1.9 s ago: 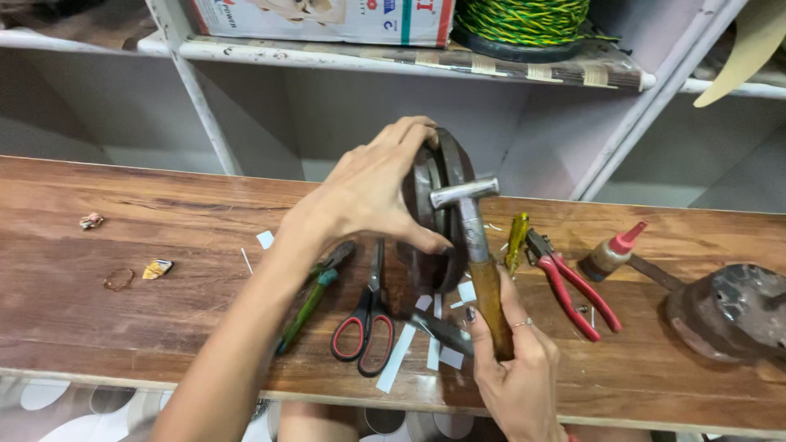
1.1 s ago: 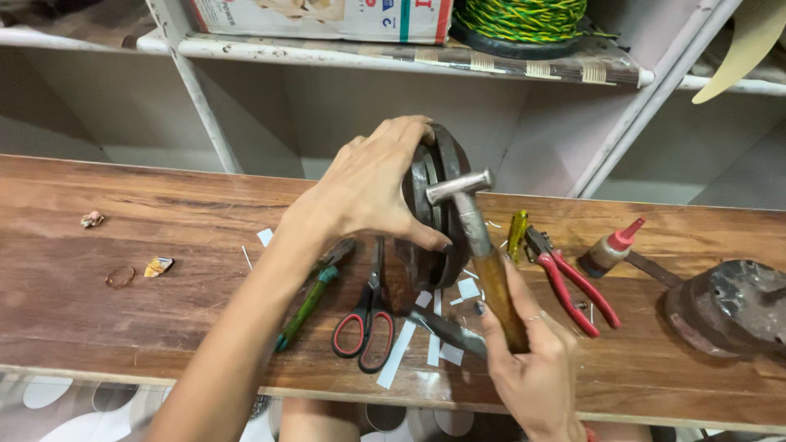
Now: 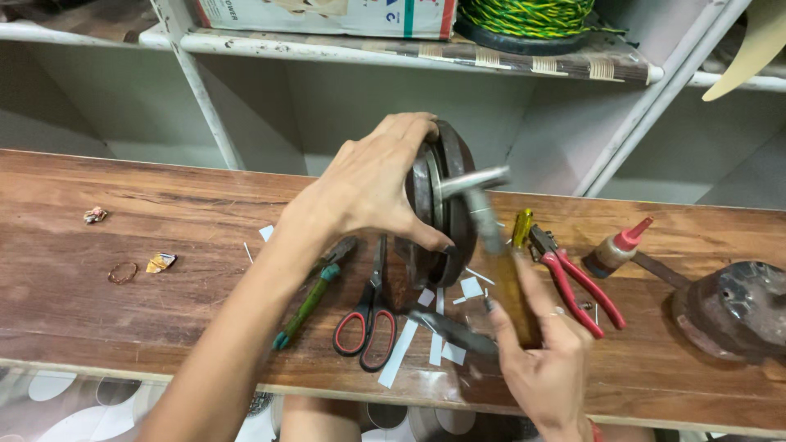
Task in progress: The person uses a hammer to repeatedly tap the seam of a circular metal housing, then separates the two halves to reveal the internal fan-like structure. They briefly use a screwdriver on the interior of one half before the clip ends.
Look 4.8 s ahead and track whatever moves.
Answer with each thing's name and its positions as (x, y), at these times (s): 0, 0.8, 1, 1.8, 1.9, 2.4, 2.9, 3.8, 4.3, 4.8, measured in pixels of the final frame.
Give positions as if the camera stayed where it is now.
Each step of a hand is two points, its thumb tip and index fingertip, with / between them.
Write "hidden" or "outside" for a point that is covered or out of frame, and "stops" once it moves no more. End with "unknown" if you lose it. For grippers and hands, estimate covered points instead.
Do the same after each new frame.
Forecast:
wooden-handled hammer: (499, 258) (496, 258) (544, 262) (537, 265) (470, 264) (481, 260) (534, 265) (546, 265) (519, 285) (484, 311)
left hand: (436, 245)/(430, 127) (430, 248)/(435, 128) (429, 250)/(434, 128) (426, 250)/(429, 127) (426, 249)/(431, 127) (423, 245)/(430, 128) (427, 249)/(430, 126) (424, 250)/(431, 129) (414, 259)/(427, 142) (417, 286)/(392, 176)
right hand: (499, 304)/(528, 256) (494, 308)/(523, 259) (500, 305)/(542, 259) (497, 312)/(544, 268) (482, 311)/(511, 264) (478, 311)/(507, 259) (501, 307)/(543, 266) (526, 309)/(552, 263) (438, 295)/(493, 190) (429, 279)/(472, 176)

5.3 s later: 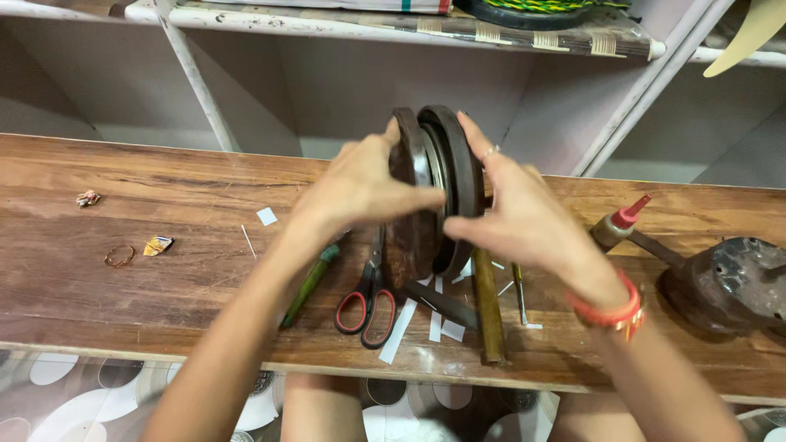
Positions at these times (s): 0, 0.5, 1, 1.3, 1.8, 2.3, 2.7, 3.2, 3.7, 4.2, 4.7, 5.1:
wooden-handled hammer: (485, 285) (485, 285) (485, 285) (485, 285) (484, 280) (576, 235) (535, 237) (526, 239) (470, 245) (506, 248) (542, 263) (540, 266)
fan motor housing half with stator and shaft: (416, 194) (421, 197) (419, 193) (418, 193) (416, 187) (417, 183) (416, 180) (411, 178) stops
dark hollow fan motor housing cover: (462, 190) (462, 183) (461, 180) (461, 179) (458, 175) (460, 174) (458, 173) (456, 169) (447, 167) (444, 168) (451, 169) (451, 171)
left hand: (434, 199)/(398, 127) (438, 168)/(458, 110) (436, 158)/(428, 119) (433, 160)/(427, 125) (428, 153)/(429, 120) (422, 139)/(428, 116) (421, 139)/(427, 117) (419, 130)/(422, 114) (412, 127)/(424, 105) (411, 128)/(418, 110) (414, 131)/(418, 108) (422, 138)/(420, 111)
right hand: (453, 222)/(463, 109) (457, 193)/(453, 105) (457, 185)/(453, 114) (456, 186)/(452, 114) (474, 295)/(508, 295) (529, 280)/(578, 234) (510, 274)/(552, 233) (495, 281)/(534, 238) (469, 297)/(495, 245) (491, 291)/(525, 248) (493, 299)/(537, 262) (491, 301)/(542, 264)

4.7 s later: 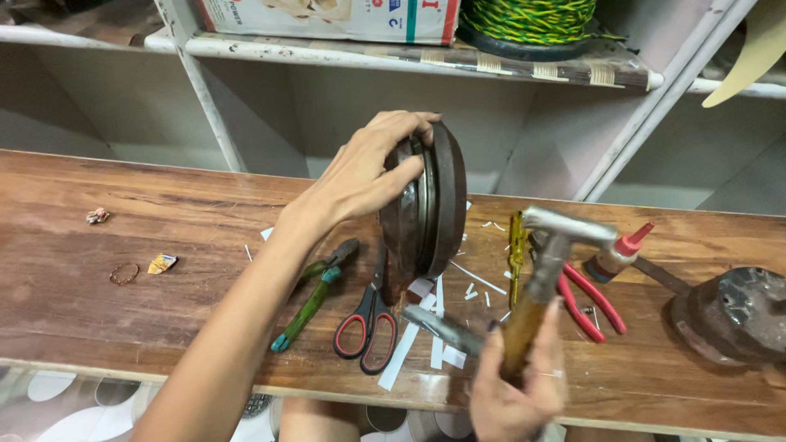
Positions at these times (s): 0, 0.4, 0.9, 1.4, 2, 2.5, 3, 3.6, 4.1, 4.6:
wooden-handled hammer: (537, 297) (535, 299) (457, 297) (413, 304) (522, 286) (502, 245) (477, 233) (487, 208) (499, 209) (548, 223)
fan motor housing half with stator and shaft: (407, 206) (405, 208) (401, 212) (397, 206) (402, 207) (408, 213) (403, 212) (408, 216) (422, 232) (410, 235)
dark hollow fan motor housing cover: (448, 201) (448, 203) (445, 205) (438, 202) (444, 201) (449, 204) (443, 204) (453, 207) (466, 229) (455, 225)
left hand: (413, 165)/(417, 143) (421, 172)/(419, 146) (418, 173)/(414, 146) (416, 173)/(413, 146) (414, 191)/(421, 142) (435, 270)/(384, 172) (425, 284)/(380, 179) (433, 293)/(379, 157) (456, 263)/(375, 142) (430, 226)/(427, 150)
right hand: (490, 331)/(532, 295) (489, 333)/(539, 297) (467, 334)/(495, 294) (435, 348)/(441, 301) (510, 334)/(529, 289) (446, 279)/(487, 250) (426, 272)/(464, 226) (439, 268)/(481, 219) (461, 239)/(488, 208) (535, 235)/(527, 218)

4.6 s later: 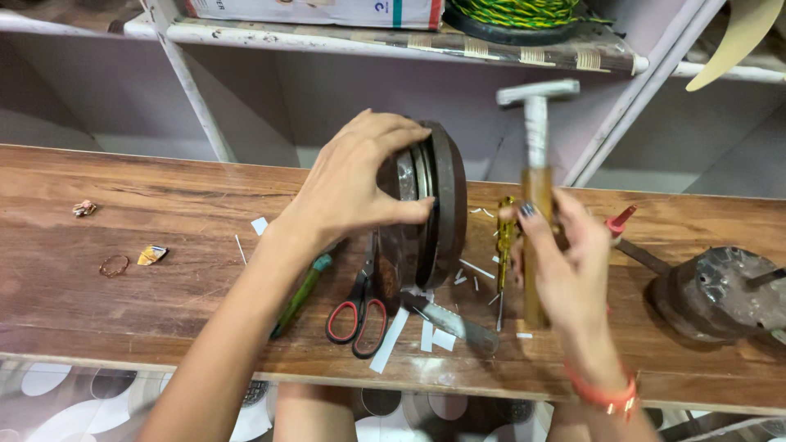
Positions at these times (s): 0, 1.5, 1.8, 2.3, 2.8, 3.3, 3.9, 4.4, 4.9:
wooden-handled hammer: (537, 199) (521, 267) (556, 263) (457, 265) (483, 261) (535, 269) (470, 262) (505, 254) (530, 252)
left hand: (423, 205)/(420, 131) (426, 249)/(423, 121) (428, 247)/(427, 120) (420, 247)/(427, 122) (428, 247)/(429, 123) stops
right hand: (525, 214)/(517, 198) (488, 294)/(505, 259) (506, 291)/(531, 255) (468, 296)/(486, 261) (483, 294)/(502, 252) (492, 294)/(522, 256) (470, 297)/(483, 257) (484, 281)/(506, 235) (492, 278)/(508, 242)

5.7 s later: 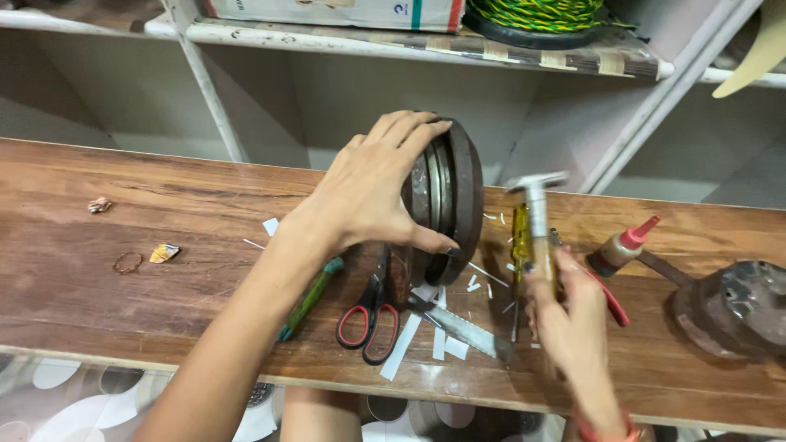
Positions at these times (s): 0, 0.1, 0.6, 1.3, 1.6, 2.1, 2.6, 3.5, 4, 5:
wooden-handled hammer: (544, 268) (522, 276) (522, 288) (523, 311) stops
fan motor housing half with stator and shaft: (424, 206) (425, 204) (420, 201) (407, 206) (448, 204) (464, 234) (442, 254) (441, 256) (436, 253) (452, 252)
dark hollow fan motor housing cover: (465, 201) (466, 200) (465, 195) (477, 206) (500, 205) (490, 255) (465, 266) (447, 261) stops
left hand: (446, 248)/(443, 122) (448, 247)/(443, 118) (458, 258)/(385, 134) (411, 266)/(400, 163) (436, 268)/(441, 168) (446, 281)/(479, 206) (425, 310)/(462, 236) (414, 325)/(451, 242) (380, 249)/(386, 234) (416, 314)/(422, 229)
right hand: (531, 275)/(528, 265) (516, 285)/(514, 270) (446, 281)/(496, 162) (491, 249)/(525, 159) (494, 246)/(526, 165) (500, 277)/(529, 223) (474, 308)/(492, 260) (530, 296)/(532, 258) (510, 259)/(500, 250) (518, 267)/(523, 224)

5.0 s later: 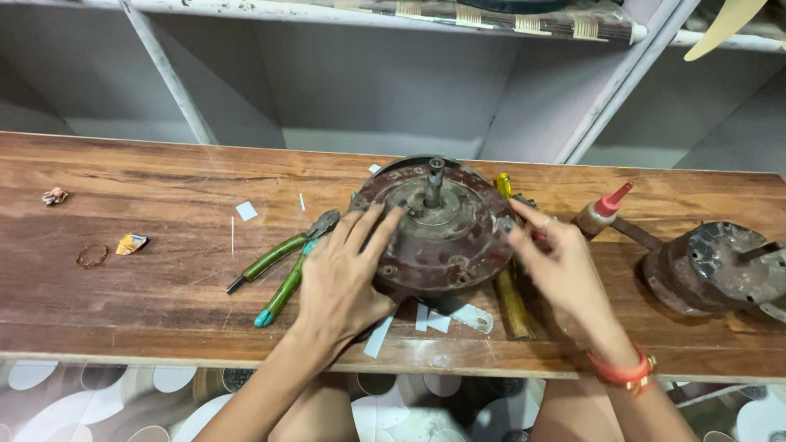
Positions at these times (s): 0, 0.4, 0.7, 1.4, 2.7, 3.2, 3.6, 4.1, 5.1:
fan motor housing half with stator and shaft: (432, 226) (435, 225) (437, 205) (439, 165) (333, 179) (270, 195) (278, 206) (281, 214) (266, 215)
left hand: (398, 289)/(401, 203) (406, 287)/(427, 208) (409, 239)/(417, 172) (417, 183)/(414, 133) (278, 118)/(295, 139) (247, 128)/(262, 154) (250, 143)/(250, 171) (246, 154)/(249, 168) (433, 171)/(418, 162)
right hand: (498, 238)/(502, 195) (475, 283)/(473, 198) (476, 246)/(476, 174) (477, 204)/(481, 127) (396, 151)/(391, 131) (323, 184)/(328, 185) (332, 203)/(329, 185) (391, 206)/(386, 183) (478, 207)/(472, 173)

